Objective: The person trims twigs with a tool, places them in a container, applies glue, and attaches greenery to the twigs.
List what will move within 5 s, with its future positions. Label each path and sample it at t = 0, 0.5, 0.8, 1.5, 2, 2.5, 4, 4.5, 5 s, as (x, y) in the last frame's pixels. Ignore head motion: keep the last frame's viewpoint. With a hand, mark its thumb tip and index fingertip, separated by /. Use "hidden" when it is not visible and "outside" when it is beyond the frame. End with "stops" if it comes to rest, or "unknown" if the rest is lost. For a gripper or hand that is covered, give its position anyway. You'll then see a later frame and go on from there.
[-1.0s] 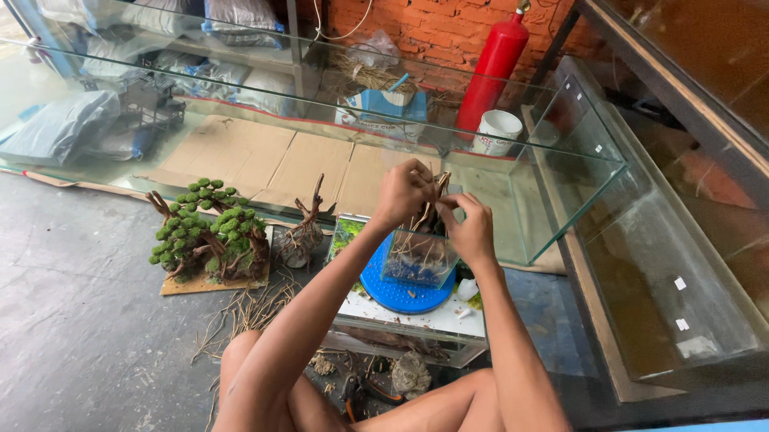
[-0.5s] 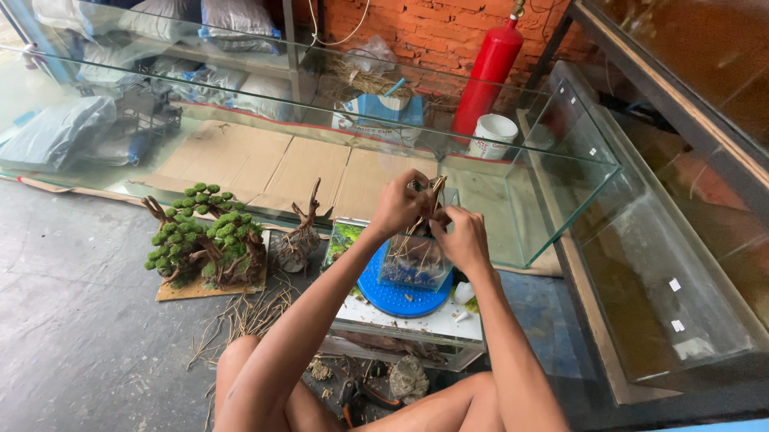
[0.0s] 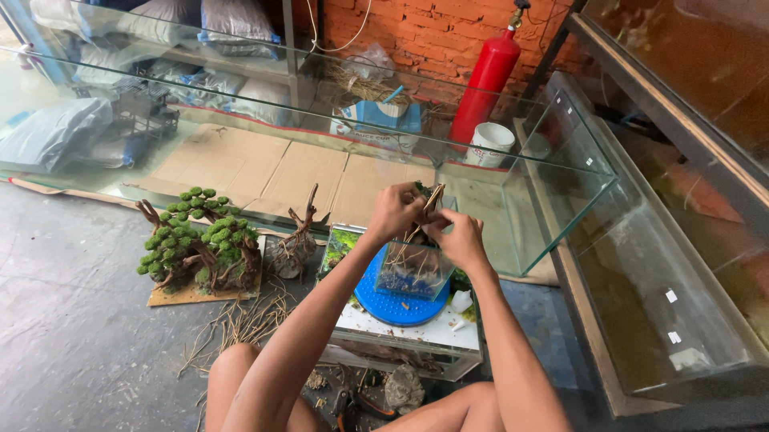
left hand: (428, 202)/(427, 202) (429, 207)/(429, 210) (432, 212)/(428, 214) (421, 203)/(408, 181) stops
right hand: (423, 225)/(426, 220) (425, 216)/(424, 218) (426, 221)/(429, 221) (424, 226)/(425, 226) (424, 232)/(422, 229) (423, 233)/(424, 231) (423, 235)/(423, 234) stops

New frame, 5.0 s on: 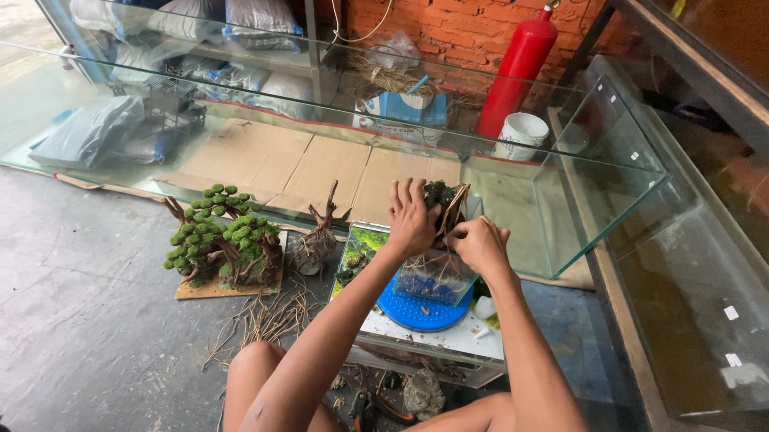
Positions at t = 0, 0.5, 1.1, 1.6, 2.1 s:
small white glue bottle: (484, 307) (484, 307) (484, 306) (497, 296) (489, 237)
left hand: (440, 210)/(423, 183) (442, 201)/(424, 182) (438, 192)/(421, 182) (436, 192)/(420, 185) (428, 196)/(419, 184)
right hand: (445, 241)/(446, 242) (440, 231)/(455, 226) (474, 305)/(505, 284) (487, 300)/(500, 293) (488, 247)/(490, 237)

